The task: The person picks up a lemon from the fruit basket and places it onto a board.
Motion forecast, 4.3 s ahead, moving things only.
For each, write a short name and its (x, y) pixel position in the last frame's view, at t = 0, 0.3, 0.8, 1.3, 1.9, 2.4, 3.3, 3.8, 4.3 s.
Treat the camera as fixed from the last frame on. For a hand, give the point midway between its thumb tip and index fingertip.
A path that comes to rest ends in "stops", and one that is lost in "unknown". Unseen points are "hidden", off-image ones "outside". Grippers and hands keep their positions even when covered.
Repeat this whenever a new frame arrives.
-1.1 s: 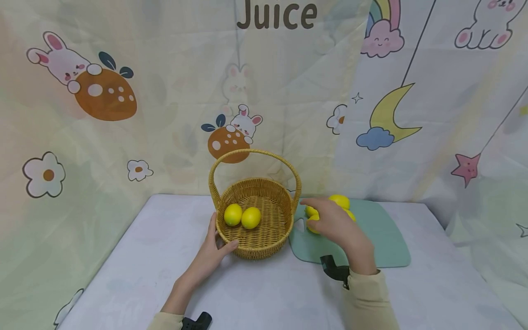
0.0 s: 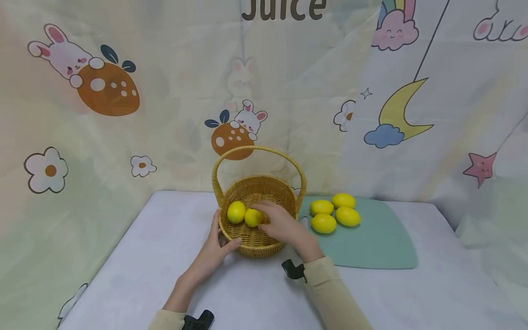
yellow lemon: (253, 216) (252, 217) (253, 226) (256, 230) (265, 228) (285, 219) (314, 226) (322, 245) (326, 243)
right hand: (256, 218) (252, 220) (254, 224) (255, 230) (265, 228) (284, 219) (315, 227) (323, 244) (329, 242)

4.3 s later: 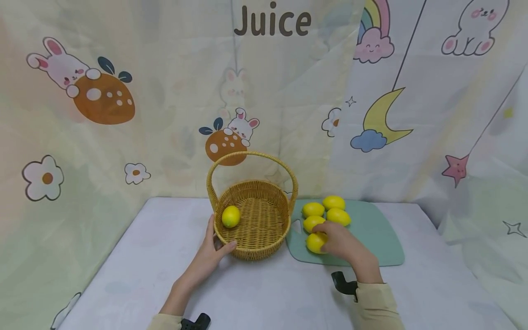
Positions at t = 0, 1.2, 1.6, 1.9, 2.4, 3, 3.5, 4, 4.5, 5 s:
yellow lemon: (231, 216) (231, 216) (231, 216) (231, 216) (231, 216) (231, 216) (230, 217) (232, 230) (236, 238) (243, 237)
right hand: (320, 242) (306, 231) (288, 225) (272, 225) (252, 226) (240, 222) (232, 224) (232, 231) (233, 241) (244, 238)

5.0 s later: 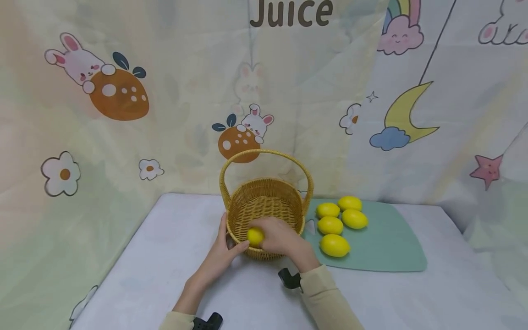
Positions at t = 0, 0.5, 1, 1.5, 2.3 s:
yellow lemon: (256, 237) (266, 233) (284, 229) (309, 226) (346, 229)
right hand: (257, 238) (264, 234) (283, 232) (307, 230) (345, 230)

